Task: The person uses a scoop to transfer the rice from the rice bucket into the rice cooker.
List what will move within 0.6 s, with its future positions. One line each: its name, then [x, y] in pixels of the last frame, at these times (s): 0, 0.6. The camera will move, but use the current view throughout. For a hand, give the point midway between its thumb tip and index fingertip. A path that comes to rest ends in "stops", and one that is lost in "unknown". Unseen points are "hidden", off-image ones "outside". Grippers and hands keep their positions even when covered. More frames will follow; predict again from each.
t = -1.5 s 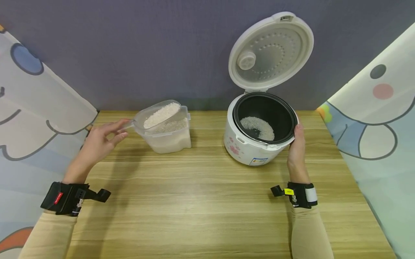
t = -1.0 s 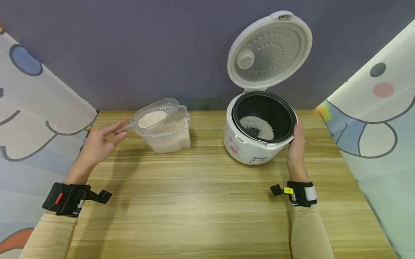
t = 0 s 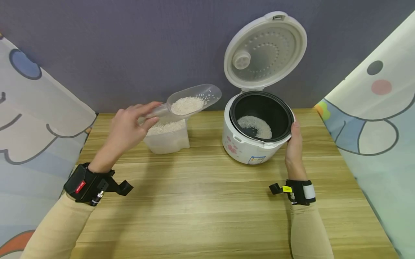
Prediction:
clear plastic rice scoop: [186, 103] [218, 97]
left hand: [157, 111] [189, 100]

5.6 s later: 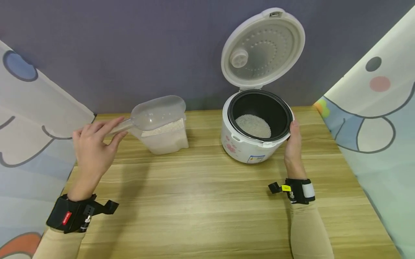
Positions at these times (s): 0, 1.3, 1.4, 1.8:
clear plastic rice scoop: [152, 115] [136, 121] [139, 123] [146, 128]
left hand: [119, 124] [103, 107] [110, 108] [127, 120]

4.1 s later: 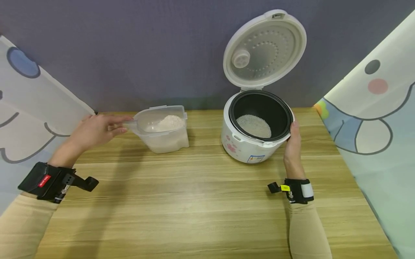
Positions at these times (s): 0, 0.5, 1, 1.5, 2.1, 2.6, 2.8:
clear plastic rice scoop: [154, 125] [154, 121] [152, 119] [154, 113] [186, 104] [215, 99] [221, 96]
left hand: [125, 123] [121, 125] [120, 126] [123, 120] [155, 108] [185, 99] [193, 95]

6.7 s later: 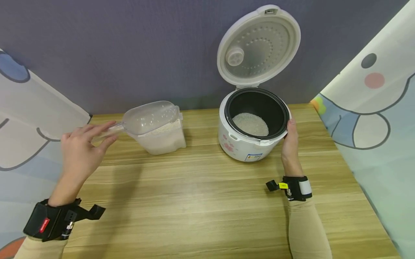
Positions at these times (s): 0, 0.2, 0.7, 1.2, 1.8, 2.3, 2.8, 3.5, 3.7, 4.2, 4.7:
clear plastic rice scoop: [145, 119] [135, 121] [127, 122] [136, 123] [144, 128] [146, 129] [148, 129] [150, 128] [150, 126] [151, 123] [148, 121]
left hand: [112, 128] [96, 128] [85, 118] [106, 111] [125, 122] [126, 126] [127, 127] [124, 126] [120, 126] [115, 129] [114, 129]

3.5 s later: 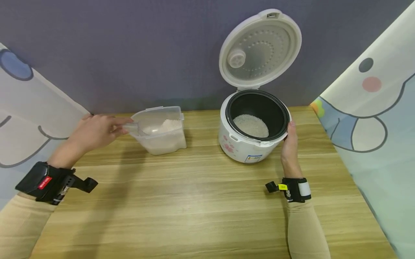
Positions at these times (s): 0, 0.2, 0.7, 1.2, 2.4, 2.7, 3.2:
clear plastic rice scoop: [152, 127] [151, 126] [152, 123] [149, 121] [184, 107] [202, 105] [218, 103]
left hand: [126, 125] [122, 126] [117, 128] [116, 128] [152, 110] [171, 106] [190, 98]

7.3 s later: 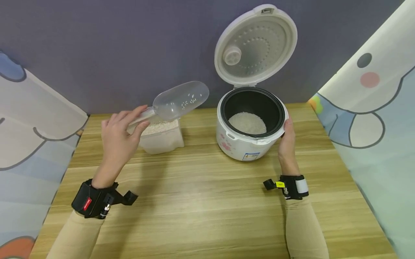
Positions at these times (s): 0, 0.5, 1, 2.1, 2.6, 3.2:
clear plastic rice scoop: [174, 102] [142, 118] [132, 124] [137, 124] [145, 128] [144, 130]
left hand: [143, 114] [108, 132] [94, 133] [107, 110] [123, 115] [128, 125]

